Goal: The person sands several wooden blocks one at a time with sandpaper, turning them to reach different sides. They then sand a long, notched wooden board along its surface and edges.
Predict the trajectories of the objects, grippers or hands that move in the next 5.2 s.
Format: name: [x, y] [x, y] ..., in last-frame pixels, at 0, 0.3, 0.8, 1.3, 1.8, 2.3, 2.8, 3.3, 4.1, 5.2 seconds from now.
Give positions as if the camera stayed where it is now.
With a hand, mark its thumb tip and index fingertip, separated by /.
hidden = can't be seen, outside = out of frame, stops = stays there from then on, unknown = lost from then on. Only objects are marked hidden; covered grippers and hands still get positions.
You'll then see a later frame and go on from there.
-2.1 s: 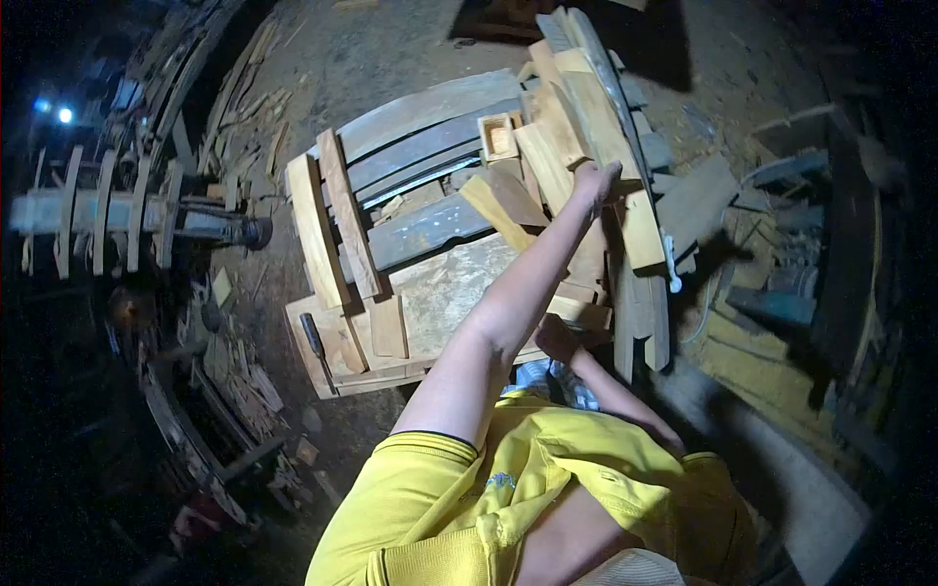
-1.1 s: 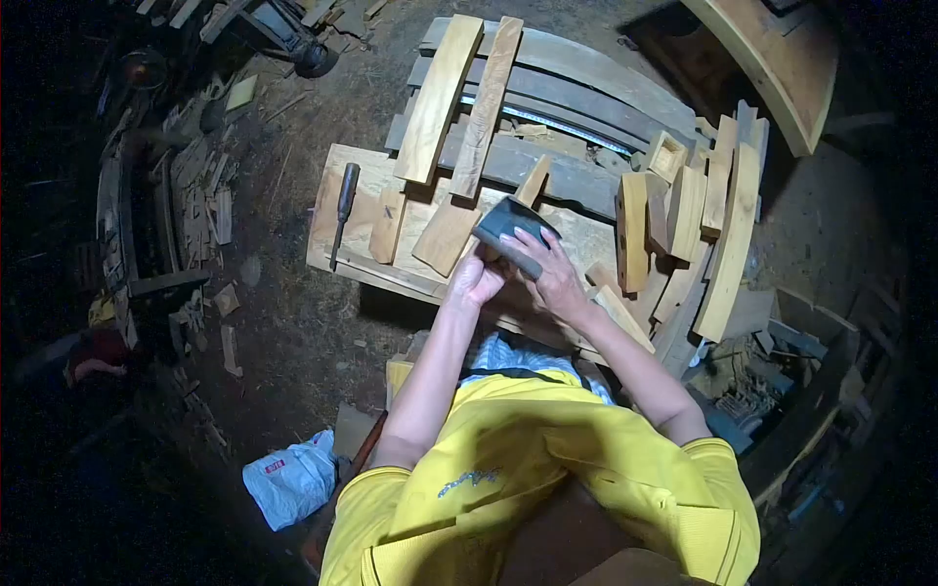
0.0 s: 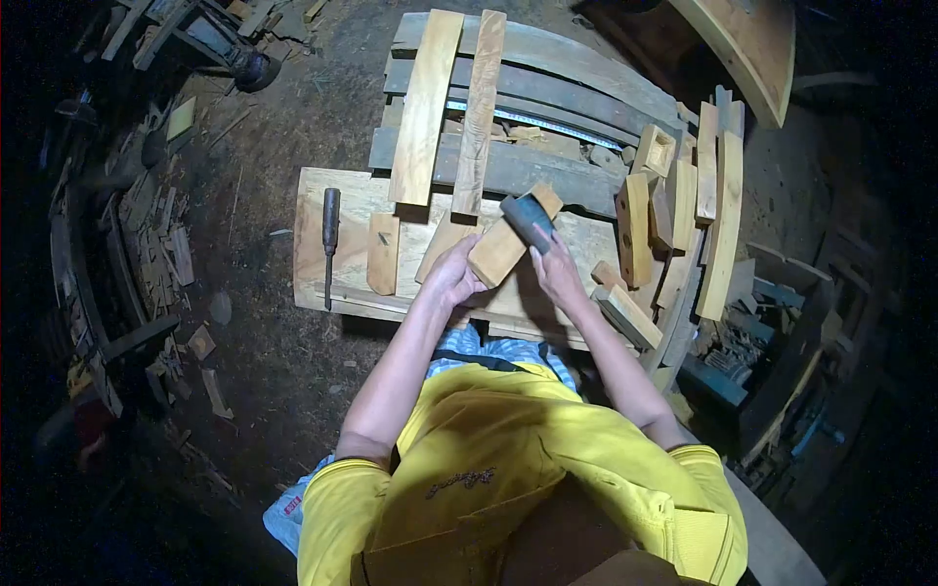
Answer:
dark folded sandpaper: [528, 221] [563, 193] [567, 200] [534, 245] [497, 272] [503, 271] [567, 255] [567, 283] [548, 280] [595, 201]
wooden block with a gray face: [513, 236] [509, 225] [525, 228] [506, 263] [506, 267] [498, 283] [465, 109] [465, 93] stops
pale grained wooden block: [683, 205] [683, 205] [683, 205] [683, 205] [683, 205] [683, 205] [683, 205] [683, 205] [686, 205] [547, 190]
left hand: [474, 234]/[495, 237] [488, 236]/[488, 233] [514, 255]/[507, 231] [478, 289]/[494, 252] [480, 297]/[452, 251] [480, 304]/[479, 294] [457, 145]/[458, 140] [567, 201]/[570, 211] [687, 237]/[671, 245] [530, 219]/[520, 185]
right hand: [532, 253]/[535, 241] [561, 219]/[563, 223] [569, 224]/[573, 228] [542, 272]/[545, 273] [513, 302]/[521, 303] [514, 301]/[513, 279] [571, 279]/[573, 293] [566, 299]/[567, 311] [582, 292]/[584, 279] [589, 240]/[594, 213]

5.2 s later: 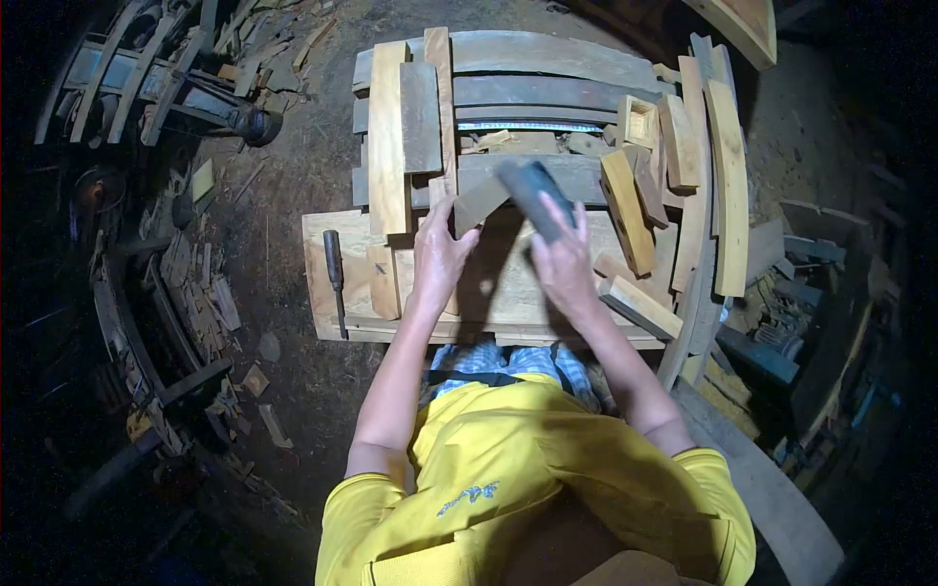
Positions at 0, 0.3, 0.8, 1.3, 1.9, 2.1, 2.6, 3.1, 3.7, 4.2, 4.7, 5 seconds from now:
dark folded sandpaper: [535, 198] [501, 191] [546, 164] [476, 208] [533, 178] [548, 177] [516, 182] [526, 158] [521, 197] [478, 215] [538, 179] [536, 170]
pale grained wooden block: [485, 198] [477, 208] [481, 198] [487, 191] [478, 197] [486, 202] [484, 223] [501, 213] [495, 218] [492, 208] [482, 212] [480, 213]
left hand: [475, 231]/[458, 200] [469, 237]/[452, 205] [471, 226]/[447, 207] [442, 194]/[437, 186] [428, 197]/[425, 204] [445, 203]/[455, 211] [455, 227]/[476, 229] [458, 209]/[490, 236] [458, 214]/[490, 220] [451, 220]/[479, 219] [444, 209]/[459, 218] [460, 211]/[468, 206]
right hand: [537, 240]/[536, 211] [507, 227]/[497, 204] [544, 188]/[549, 195] [481, 248]/[479, 226] [524, 200]/[531, 215] [543, 201]/[552, 215] [518, 221]/[519, 214] [531, 182]/[540, 190] [523, 237]/[526, 230] [496, 246]/[491, 249] [536, 205]/[541, 213] [538, 192]/[542, 202]

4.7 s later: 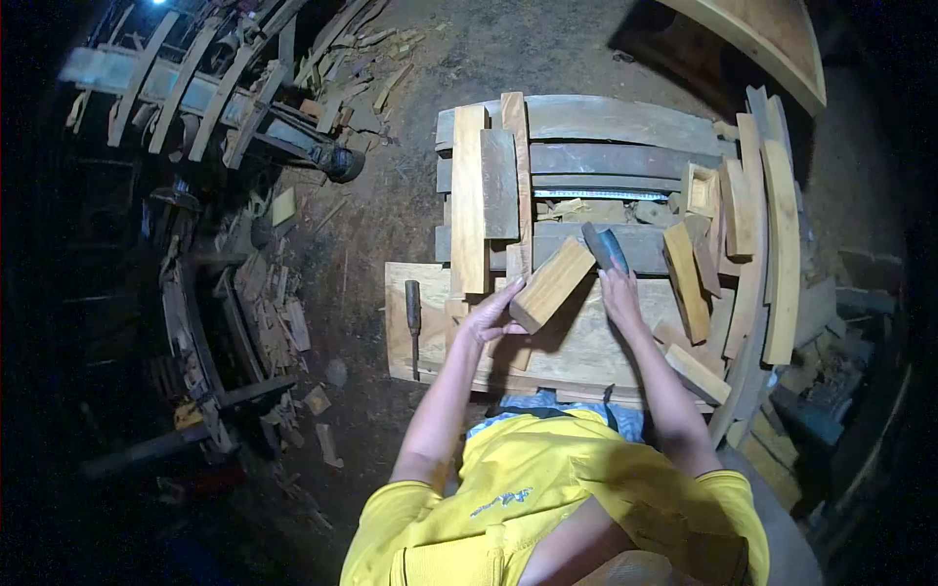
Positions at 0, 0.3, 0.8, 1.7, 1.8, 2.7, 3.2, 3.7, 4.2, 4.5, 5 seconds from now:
dark folded sandpaper: [605, 251] [603, 244] [594, 247] [594, 346] [601, 356] [672, 393] [689, 388] [664, 352] [573, 275] [561, 277] [601, 237]
pale grained wooden block: [553, 283] [550, 285] [543, 305] [464, 212] stops
thick tan wooden block: [737, 208] [737, 208] [737, 208] [737, 208] [737, 208] [737, 208] [734, 200] [596, 275] [558, 286] [559, 281] [552, 271]
left hand: [519, 280]/[532, 286] [533, 283]/[540, 276] [512, 313]/[534, 314] [458, 235]/[441, 229] [452, 233]/[436, 232] [766, 282]/[748, 274] [751, 242]/[728, 213] [574, 281]/[603, 280] [529, 280]/[555, 280] [524, 276]/[550, 275] [545, 289]/[529, 273]
right hand: [602, 276]/[606, 283] [604, 266]/[607, 274] [601, 282]/[599, 268] [599, 372]/[601, 369] [603, 380]/[605, 383] [669, 393]/[668, 389] [686, 397]/[692, 396] [671, 372]/[670, 374] [590, 308]/[572, 281] [582, 304]/[559, 281] [601, 267]/[603, 255]

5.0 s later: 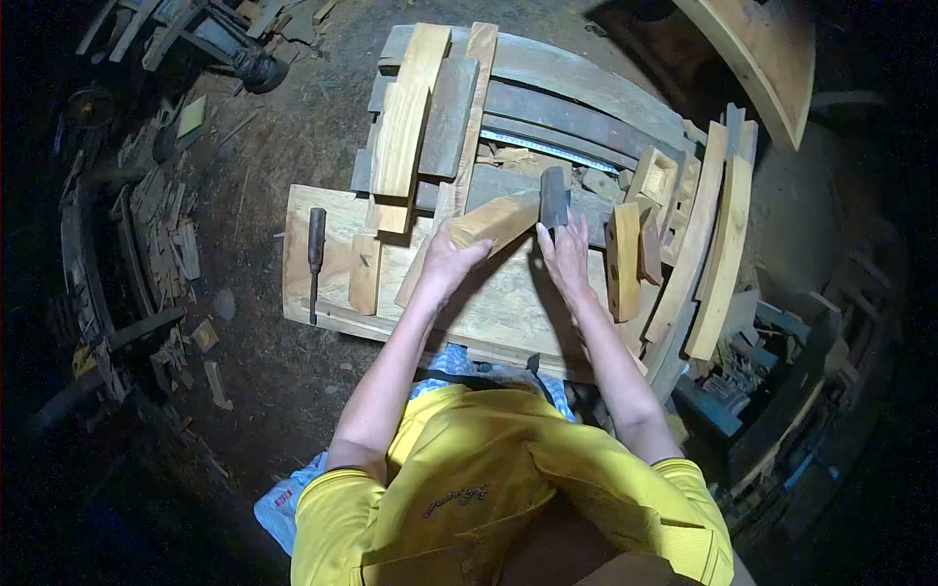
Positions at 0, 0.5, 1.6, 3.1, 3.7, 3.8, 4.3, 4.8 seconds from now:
dark folded sandpaper: [554, 198] [553, 208] [533, 230] [527, 259] [548, 260] [547, 260] [543, 280] [547, 309]
thick tan wooden block: [494, 223] [504, 234] [498, 240] [504, 271] [461, 177] [450, 145] [439, 142] [439, 142]
left hand: [488, 243]/[469, 221] [494, 268]/[482, 227] [489, 268]/[477, 224] [499, 292]/[493, 257] [435, 219]/[453, 209] [432, 185]/[459, 180] [498, 233]/[511, 247] [635, 212]/[616, 204]
right hand: [548, 229]/[552, 217] [553, 239]/[551, 239] [527, 263]/[530, 240] [527, 291]/[529, 291] [544, 283]/[550, 268] [545, 283]/[549, 274] [540, 302]/[542, 308] [549, 327]/[549, 328]

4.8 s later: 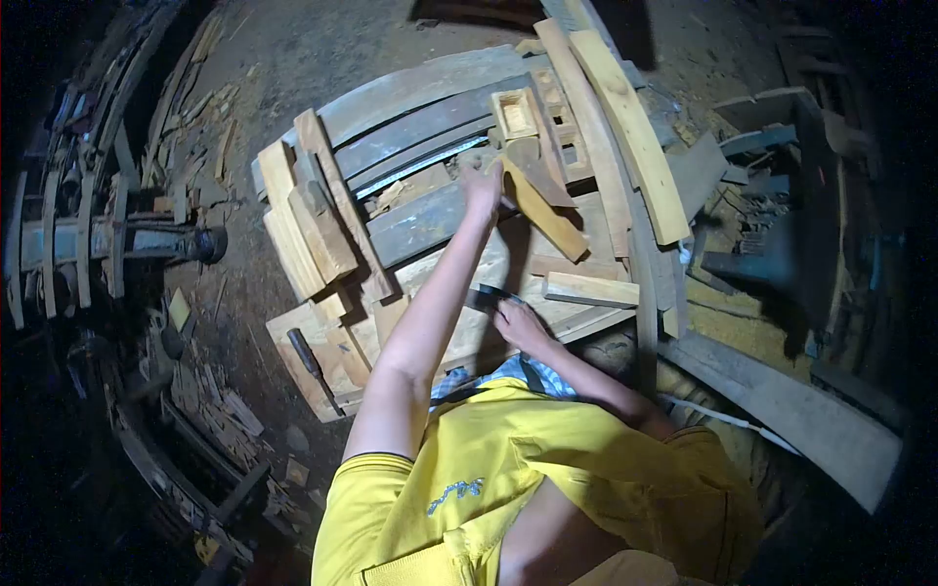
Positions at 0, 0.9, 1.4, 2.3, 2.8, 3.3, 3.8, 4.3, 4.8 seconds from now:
dark folded sandpaper: [487, 299] [493, 294] [491, 286] [486, 268] [316, 432] [339, 348] [395, 237] [438, 202] [295, 417]
long yellowish wooden board: [636, 133] [632, 136] [554, 145] [349, 372] [338, 366] [341, 364] [345, 363] [325, 348] [339, 352]
left hand: [502, 163]/[488, 169] [670, 211]/[664, 216] [544, 198]/[550, 182] [277, 422]/[328, 398] [277, 428]/[289, 415] [278, 420]/[305, 395] [281, 419]/[310, 394] [285, 427]/[280, 405] [321, 448]/[294, 409]
right hand: [497, 312]/[501, 313] [509, 317]/[506, 299] [501, 312]/[505, 313] [496, 288]/[505, 292] [362, 454]/[320, 450] [367, 384]/[367, 376] [408, 255]/[419, 261] [439, 218]/[446, 223] [352, 439]/[301, 445]

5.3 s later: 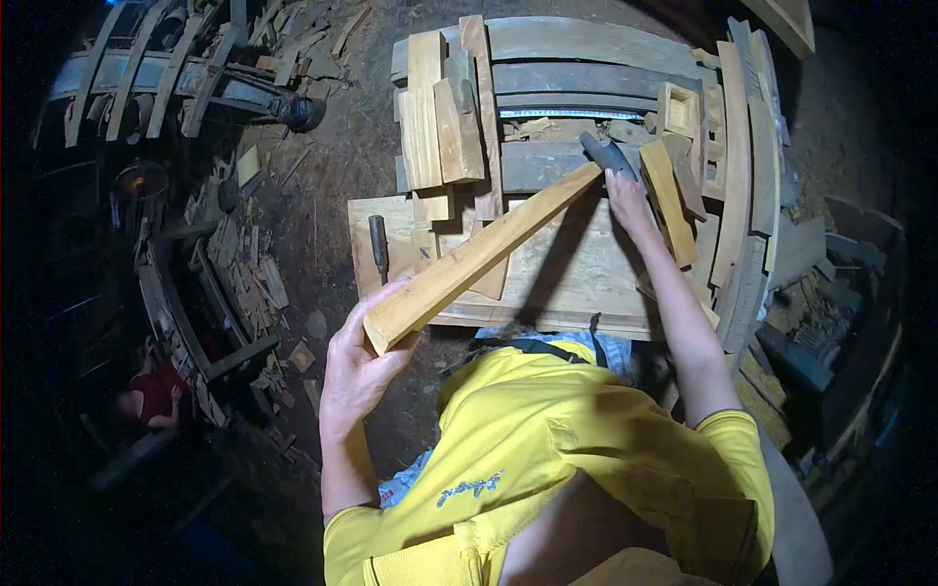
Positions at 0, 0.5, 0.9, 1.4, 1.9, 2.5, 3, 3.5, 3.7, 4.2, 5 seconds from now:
dark folded sandpaper: [607, 157] [586, 168] [582, 167] [491, 240] [579, 209] [585, 196] [543, 169] [479, 204] [574, 164] [471, 225] [600, 155]
long yellowish wooden board: [484, 252] [465, 256] [509, 273] [499, 257] [471, 271] [462, 284] [440, 263] [458, 241] [460, 238] [484, 253] [473, 268]
left hand: [413, 342]/[399, 285] [405, 350]/[377, 258] [477, 345]/[446, 294] [469, 305]/[422, 276] [401, 330]/[368, 315] [384, 349]/[361, 323] [349, 303]/[348, 269] [330, 287]/[359, 269] [323, 295]/[349, 273] [418, 338]/[390, 290] [405, 348]/[386, 300]
right hand: [608, 172]/[613, 183] [585, 189]/[590, 206] [582, 192]/[581, 211] [501, 312]/[481, 291] [574, 235]/[574, 232] [578, 220]/[582, 233] [538, 206]/[543, 210] [490, 251]/[484, 238] [570, 186]/[573, 197] [486, 275]/[466, 263] [599, 171]/[603, 181]

